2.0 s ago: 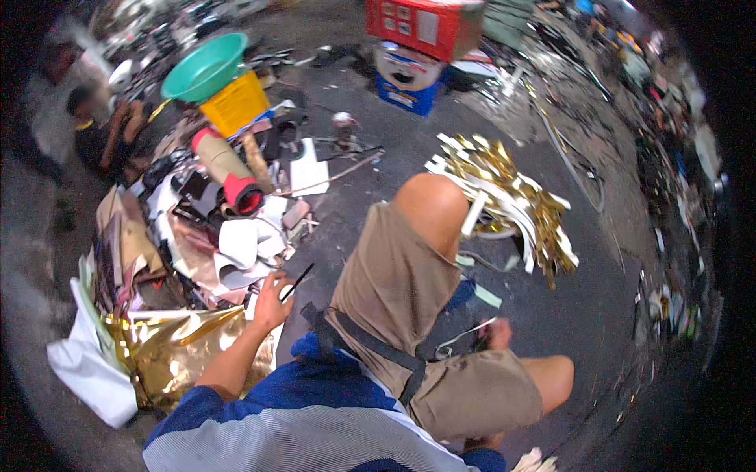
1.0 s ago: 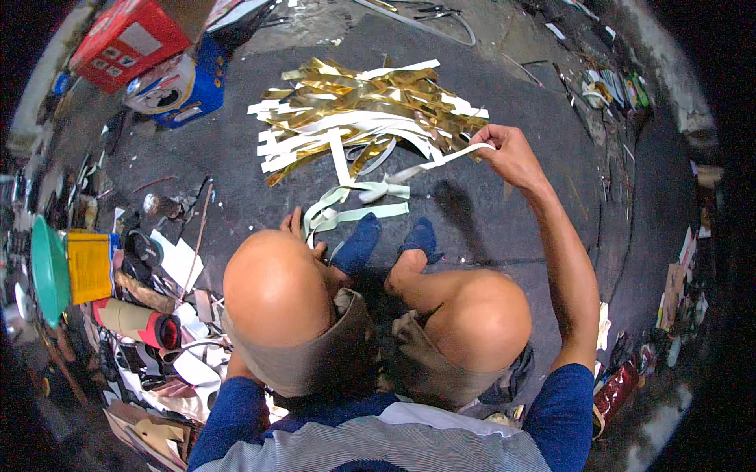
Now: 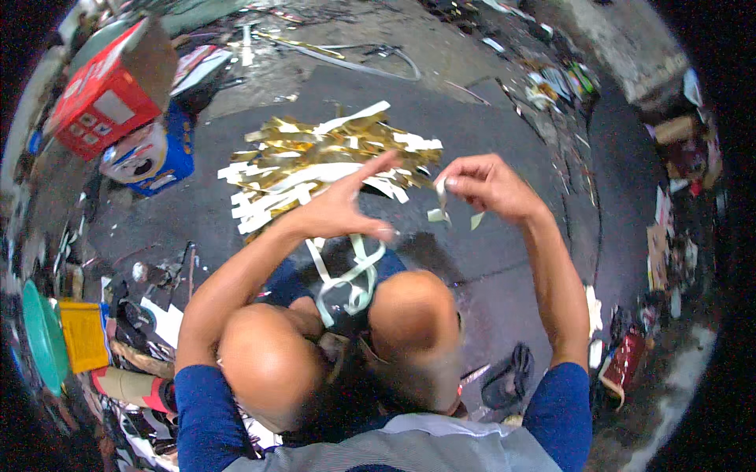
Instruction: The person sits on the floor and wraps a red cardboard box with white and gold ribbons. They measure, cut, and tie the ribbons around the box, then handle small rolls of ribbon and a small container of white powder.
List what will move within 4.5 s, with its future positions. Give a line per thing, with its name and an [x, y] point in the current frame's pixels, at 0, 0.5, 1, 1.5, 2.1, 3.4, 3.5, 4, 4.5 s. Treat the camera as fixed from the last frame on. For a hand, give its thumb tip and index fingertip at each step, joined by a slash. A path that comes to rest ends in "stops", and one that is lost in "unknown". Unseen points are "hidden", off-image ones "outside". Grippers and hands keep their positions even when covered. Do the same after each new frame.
red cardboard box: [115, 88] [115, 88] [115, 88] [115, 88] [115, 88] [108, 105] [112, 104] [177, 83] [319, 67]
blue and silver tin can: [148, 153] [148, 153] [148, 153] [148, 153] [148, 153] [132, 148] [138, 146] [197, 129] [320, 138]
pile of gold and white ribbons: [321, 163] [321, 163] [319, 179] [331, 213] [347, 253] [329, 262] stops
short pale ribbon strip: [443, 195] [384, 163] hidden hidden hidden hidden hidden hidden hidden
left hand: [390, 239]/[394, 152] [256, 238]/[257, 243] [293, 121]/[293, 108] [287, 208]/[286, 201] [349, 189]/[350, 168] [117, 167]/[118, 172] [121, 169]/[122, 173] [174, 160]/[173, 163] [282, 154]/[271, 148]
right hand: [446, 181]/[439, 187] [381, 159]/[384, 164] [315, 114]/[322, 109] [362, 183]/[374, 185] [377, 176]/[389, 169] [162, 133]/[165, 145] [168, 135]/[175, 147] [242, 134]/[244, 132] [366, 149]/[365, 161]

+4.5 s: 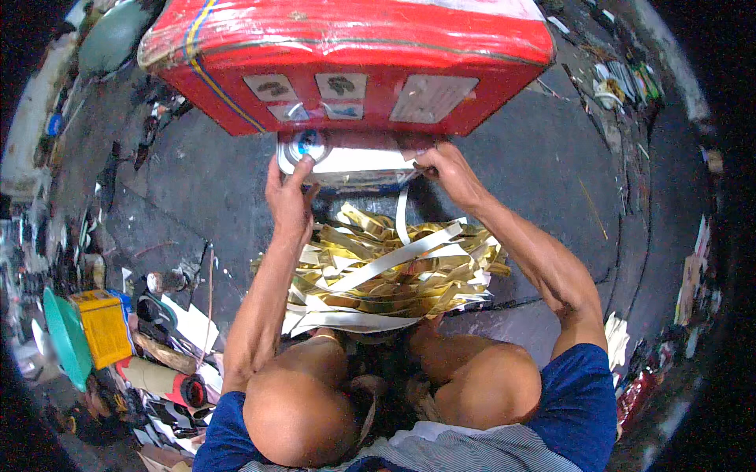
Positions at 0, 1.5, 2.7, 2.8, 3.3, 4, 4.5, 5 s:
red cardboard box: [348, 61] [368, 40] [368, 40] [368, 40] [368, 40] [362, 77] [346, 52] [346, 52]
blue and silver tin can: [354, 162] [372, 187] [372, 187] [372, 187] [372, 187] [368, 182] [373, 191] [373, 191]
tangle of pale green ribbons: hidden [372, 334] hidden hidden hidden [402, 415] stops
long pale green-white ribbon: hidden hidden [449, 383] [458, 370] [432, 314] [406, 275] [397, 263] [470, 261]
left hand: [306, 159]/[293, 146] [190, 428]/[182, 421] [436, 383]/[420, 376] [433, 380]/[428, 382] [415, 411]/[412, 421] [323, 198]/[303, 157] [350, 256]/[344, 250] [425, 317]/[416, 300]
right hand: [417, 157]/[414, 170] [405, 329]/[405, 325] [458, 377]/[458, 368] [462, 354]/[461, 350] [438, 281]/[442, 278] [435, 198]/[431, 163] [392, 259]/[411, 258] [533, 204]/[517, 201]

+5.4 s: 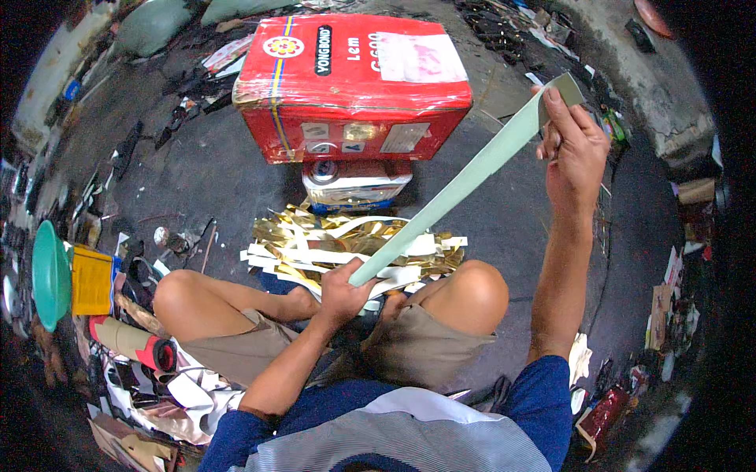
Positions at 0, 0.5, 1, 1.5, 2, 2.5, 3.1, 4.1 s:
long pale green-white ribbon: [467, 183] [461, 168] [440, 184] [473, 157] [538, 226] [366, 89] [333, 58] [323, 56]
left hand: [380, 280]/[371, 271] [422, 214]/[428, 192] [433, 230]/[447, 222] [352, 256]/[348, 248] [341, 287]/[335, 274] [313, 119]/[319, 122] [258, 14]/outside [430, 69]/[428, 63]
right hand: [555, 87]/[536, 88] [469, 169]/[479, 159] [494, 156]/[474, 116] [672, 86]/[666, 57] unknown

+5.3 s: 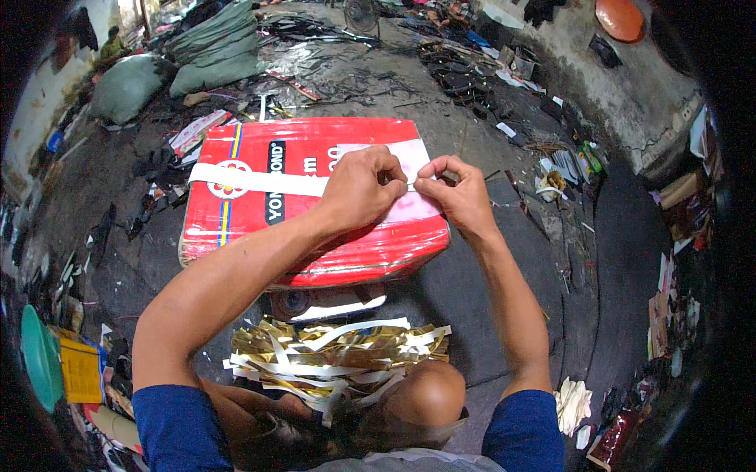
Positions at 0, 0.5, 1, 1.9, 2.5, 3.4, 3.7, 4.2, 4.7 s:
long pale green-white ribbon: [278, 183] [283, 183] [288, 187] [289, 185] [284, 186] [280, 189] [282, 190] [297, 190] [433, 201]
left hand: [402, 185]/[396, 180] [414, 183]/[411, 180] [423, 183]/[417, 181] [418, 185]/[416, 184] stops
right hand: [418, 183]/[421, 175] [431, 169]/[429, 188] [449, 163]/[435, 184] [424, 163]/[418, 177] [423, 169]/[417, 182] [431, 186]/[426, 198] [433, 189]/[428, 200] [439, 206]/[433, 216] [447, 233]/[445, 242]

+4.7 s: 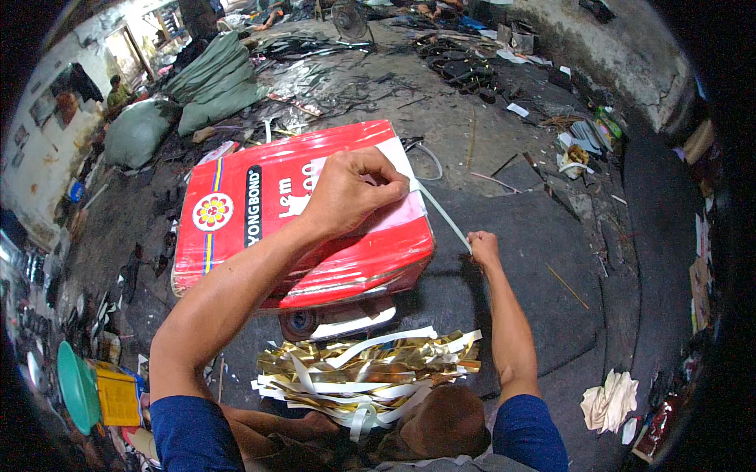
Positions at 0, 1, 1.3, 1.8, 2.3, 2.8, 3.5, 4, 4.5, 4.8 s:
long pale green-white ribbon: [431, 201] [433, 227] [438, 228] [450, 243] [480, 339] [481, 280] [465, 301] stops
long pale green-white ribbon: hidden hidden hidden hidden hidden hidden [387, 385] [284, 259] [257, 228] [254, 228]
left hand: [400, 189]/[392, 192] [397, 189]/[394, 188] [394, 193]/[397, 187] [380, 216]/[397, 183] [491, 327]/[487, 333] [335, 353]/[329, 352] [371, 389]/[371, 375] [148, 276]/[150, 284] [384, 201]/[377, 163] [385, 197]/[379, 181]
right hand: [464, 231]/[464, 240] [463, 265]/[466, 270] [465, 265]/[466, 269] [494, 278]/[496, 279] [519, 237]/[515, 227] [567, 245]/[576, 253] [387, 407]/[374, 375] [435, 251]/[432, 260] [390, 196]/[397, 170] [400, 192]/[400, 176]

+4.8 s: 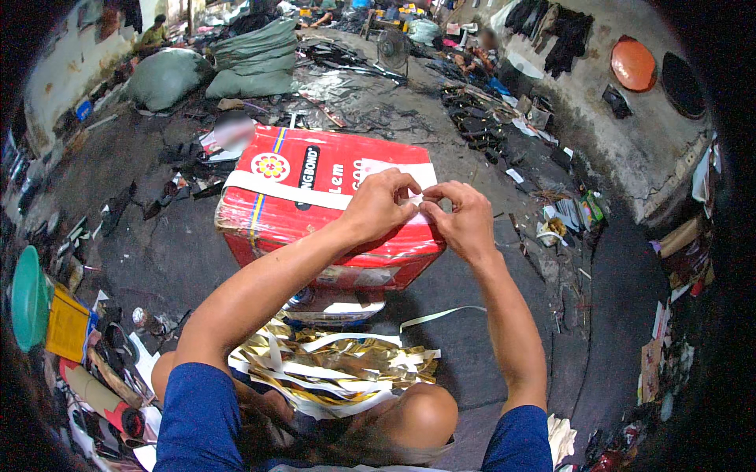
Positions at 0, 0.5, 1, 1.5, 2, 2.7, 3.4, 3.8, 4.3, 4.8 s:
long pale green-white ribbon: [301, 195] [301, 193] [300, 190] [303, 185] [307, 191] [308, 190] [303, 193] [300, 192] [312, 197] [328, 199]
left hand: [416, 205]/[414, 193] [415, 210]/[412, 205] [414, 210]/[410, 206] [417, 204]/[412, 201] [427, 207]/[422, 205] [432, 206]/[426, 206] [428, 209]/[422, 210] stops
right hand: [427, 205]/[430, 193] [432, 214]/[430, 204] [431, 210]/[432, 203] [438, 197]/[442, 200] [445, 202]/[441, 212] [436, 186]/[436, 199] [430, 208]/[426, 220] [434, 220]/[431, 230] [439, 240]/[436, 250] [437, 258]/[437, 266]

